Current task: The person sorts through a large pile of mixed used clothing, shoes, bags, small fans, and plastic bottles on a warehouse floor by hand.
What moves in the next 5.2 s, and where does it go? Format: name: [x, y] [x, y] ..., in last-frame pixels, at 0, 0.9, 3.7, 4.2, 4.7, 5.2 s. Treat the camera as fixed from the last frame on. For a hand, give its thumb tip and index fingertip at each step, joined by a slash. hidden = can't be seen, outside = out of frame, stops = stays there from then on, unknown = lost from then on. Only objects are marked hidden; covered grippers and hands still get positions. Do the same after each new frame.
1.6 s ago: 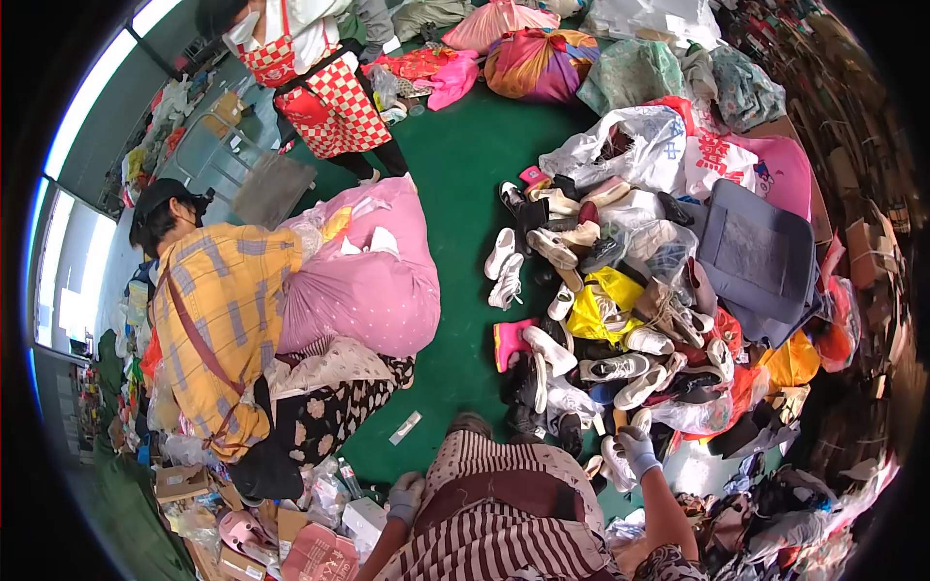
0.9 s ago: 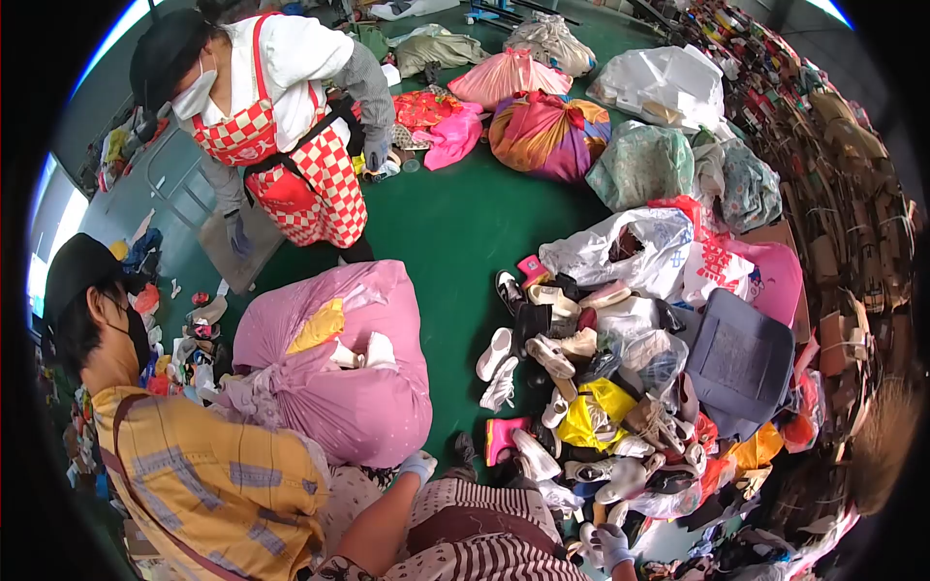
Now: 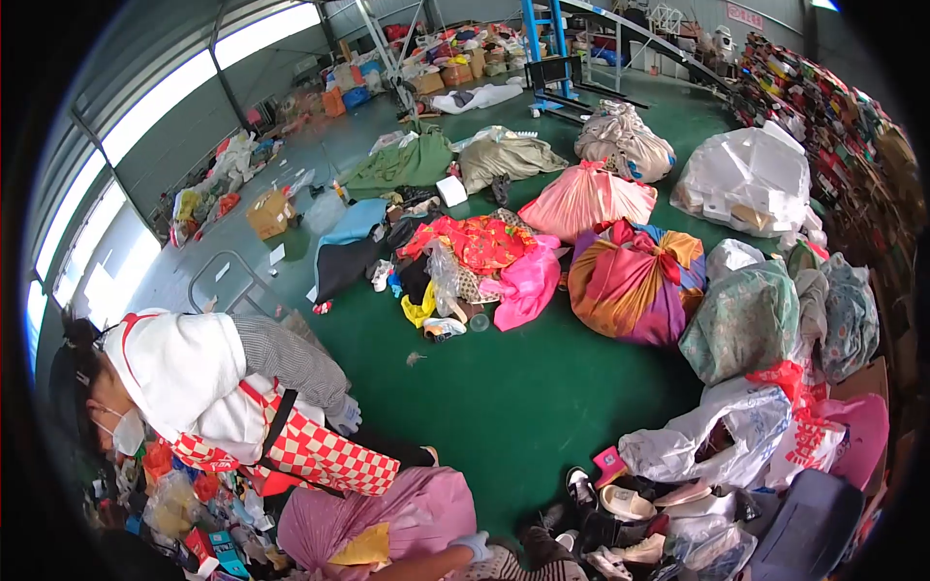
brown fur-lined high-top boot: [468, 308] [468, 308] [468, 308] [471, 321] [553, 356] [631, 414]
left hand: [493, 554]/[486, 537] [537, 409]/[538, 411] unknown
right hand: outside/[606, 580] [533, 489]/[552, 484] unknown

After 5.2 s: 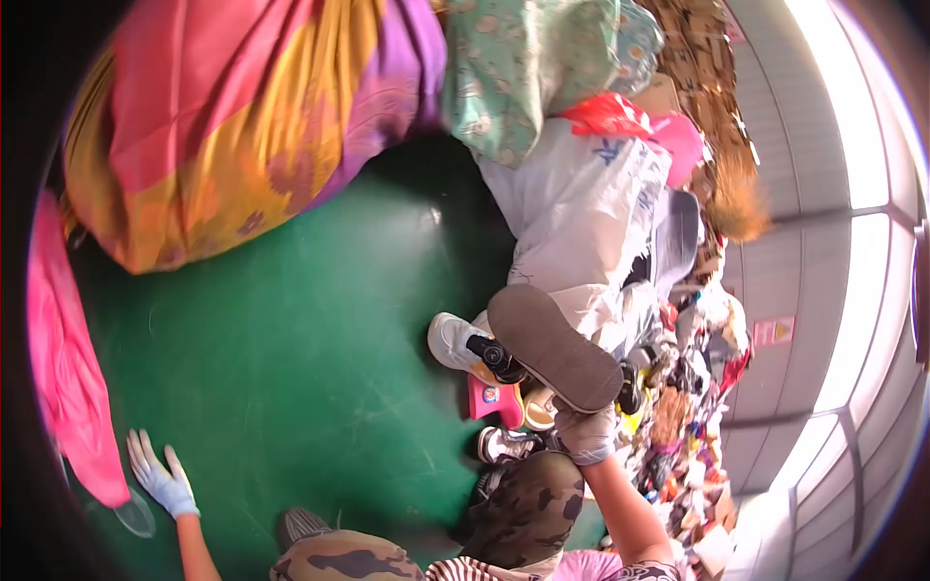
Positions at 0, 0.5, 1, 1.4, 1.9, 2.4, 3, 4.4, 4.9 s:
brown fur-lined high-top boot: [554, 350] [478, 364] [409, 374] [415, 368] [366, 379] [334, 422] [339, 444] [406, 408] [411, 400]
left hand: [159, 448]/[138, 431] [163, 446]/[141, 428] [165, 447]/[145, 429] [166, 447]/[146, 428] [165, 447]/[144, 429] [310, 462]/[268, 428] [339, 472]/[324, 440] [378, 455]/[359, 430] [402, 440]/[384, 403]
right hand: [597, 381]/[584, 369] [500, 392]/[494, 371] [390, 430]/[426, 396] [406, 411]/[438, 380] [406, 424]/[403, 391] [387, 477]/[368, 466] [400, 495]/[407, 433] [453, 445]/[448, 426] [451, 434]/[452, 406]

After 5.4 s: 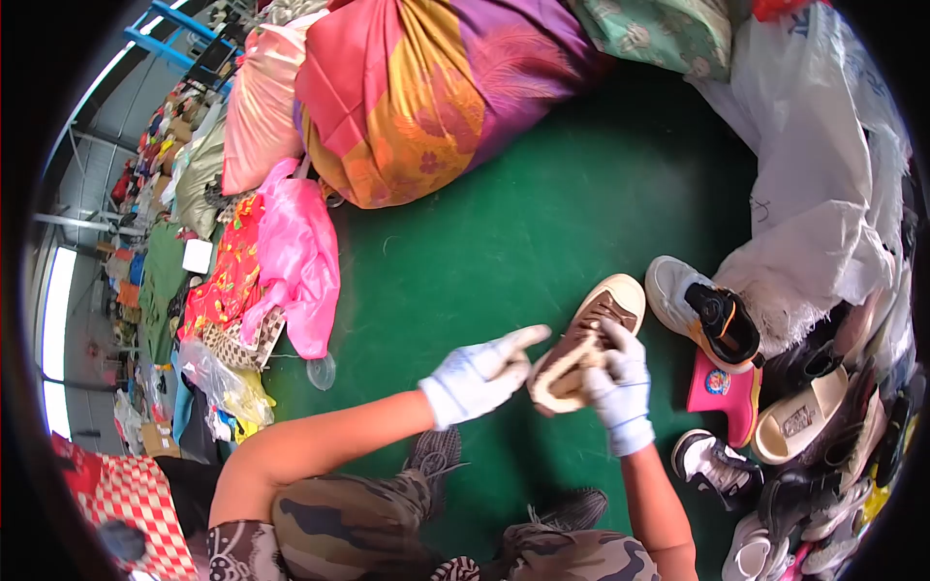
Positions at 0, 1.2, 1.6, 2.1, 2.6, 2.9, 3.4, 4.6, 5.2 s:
brown checkered tote bag: [244, 340] [251, 331] [248, 289] [184, 235] [231, 198] stops
bright pink satin cloth: [298, 259] [298, 259] [298, 259] [202, 201] [251, 215] stops
clear plastic bag: [218, 381] [218, 381] [218, 381] [218, 381] [218, 381] [211, 326] [211, 239] [232, 205] [232, 205]
yellow plastic bag: [253, 407] [253, 407] [253, 407] [253, 407] [253, 407] [229, 337] [214, 268] [244, 248] [244, 248]
left hand: [518, 374]/[530, 333] [250, 354]/[263, 370] [226, 304]/[229, 300] [123, 206]/[127, 199] [243, 275]/[240, 275] [189, 309]/[183, 316] [243, 211]/[247, 210] [252, 355]/[246, 367] unknown
right hand: [591, 370]/[597, 356] [647, 269]/[665, 216] [452, 411]/[450, 397] [435, 357]/[438, 343] [326, 269]/[320, 259] [307, 280]/[308, 272] [254, 219]/[242, 214] [208, 303]/[199, 306] unknown

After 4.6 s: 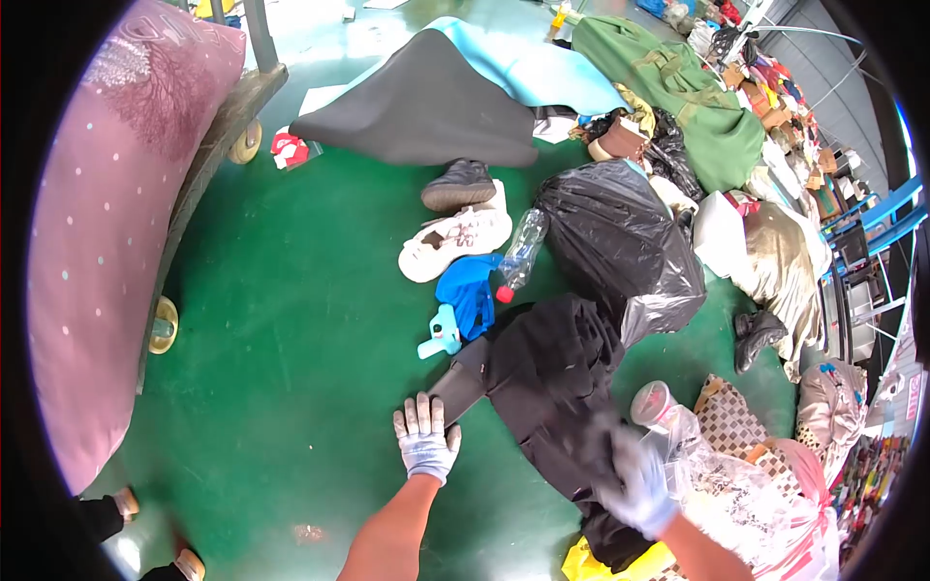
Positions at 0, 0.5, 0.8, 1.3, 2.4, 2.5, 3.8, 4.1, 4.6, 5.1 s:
clear plastic bag: [734, 508] [734, 508] [734, 508] [734, 508] [734, 508] [734, 508] [734, 508] [734, 508] [744, 485] [801, 494]
yellow plastic bag: [610, 562] [610, 562] [610, 562] [610, 562] [610, 562] [610, 562] [610, 562] [610, 562] [642, 516] [706, 426]
black garment: [559, 399] [559, 399] [559, 399] [559, 399] [559, 399] [559, 399] [629, 424] [253, 424] outside outside
small blue cloth: [469, 290] [469, 290] [469, 290] [469, 290] [469, 290] [469, 290] [427, 408] [363, 435] stops

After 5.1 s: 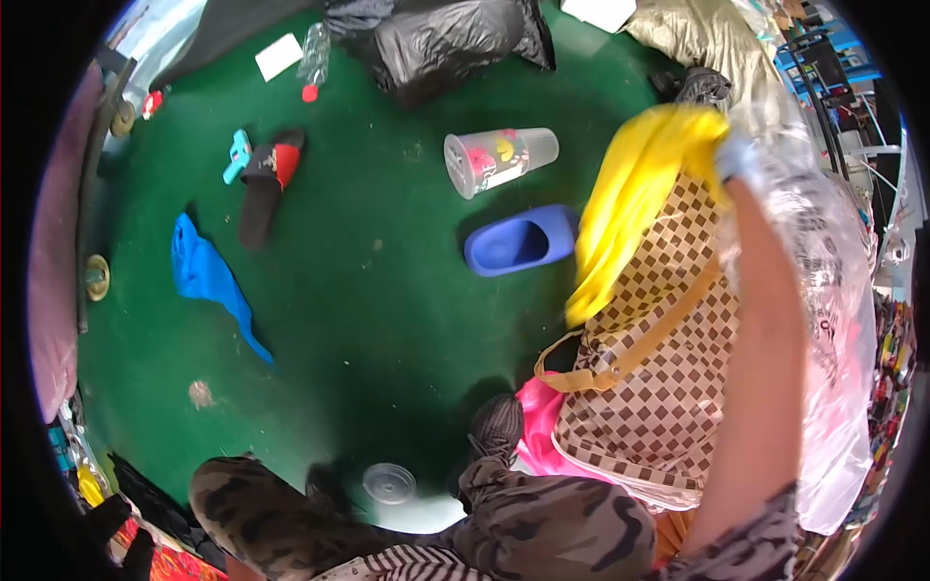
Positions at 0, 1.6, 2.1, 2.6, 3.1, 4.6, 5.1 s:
clear plastic bag: [814, 305] [761, 283] stops
yellow plastic bag: [636, 196] [697, 103] stops
black and red slide sandal: [269, 184] [322, 254] [207, 538] hidden hidden hidden hidden
blue slide sandal: [522, 241] [402, 290] hidden hidden hidden [321, 554] [321, 554]
black garbage bag: [443, 41] [443, 41] [443, 41] [443, 41] [443, 41] [491, 108] [459, 464]
left hand: [251, 481]/[264, 477] [281, 298]/[314, 271] [227, 557]/[230, 550] [257, 480]/[269, 476] [422, 140]/[404, 98] [454, 144]/[478, 148] [552, 438]/[533, 462]
right hand: [727, 148]/[728, 146] [396, 247]/[370, 249] [378, 235]/[383, 207] [475, 181]/[475, 148] [475, 182]/[473, 147] [538, 149]/[520, 151] [474, 509]/[468, 495]

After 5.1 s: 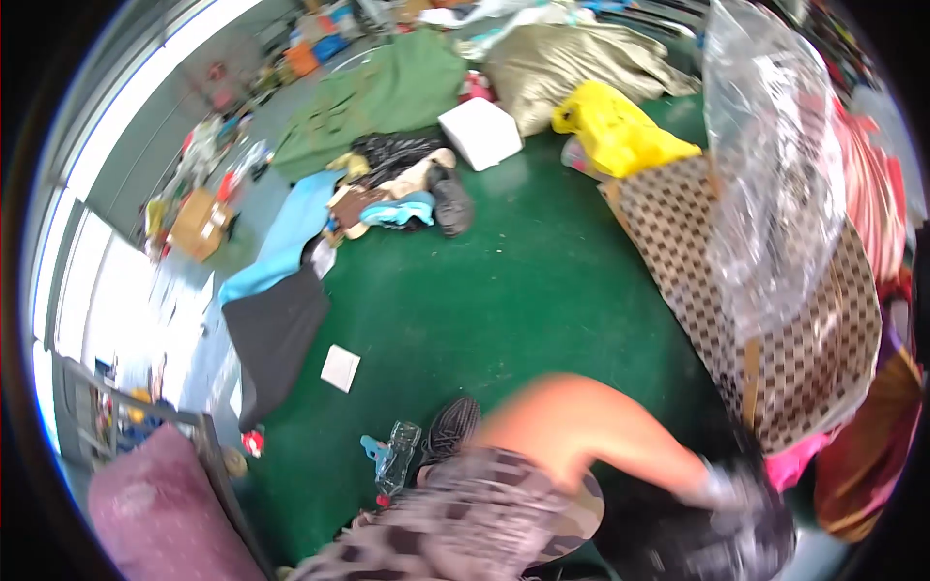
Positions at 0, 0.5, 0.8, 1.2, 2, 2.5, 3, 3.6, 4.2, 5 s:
brown fur-lined high-top boot: [353, 208] [353, 208] [353, 208] [353, 208] [403, 289] [480, 326] [559, 392] [572, 391] hidden hidden
light blue sneaker: [398, 212] [398, 212] [398, 212] [398, 212] [398, 212] [398, 212] [398, 212] [398, 212] [472, 269] [505, 339]

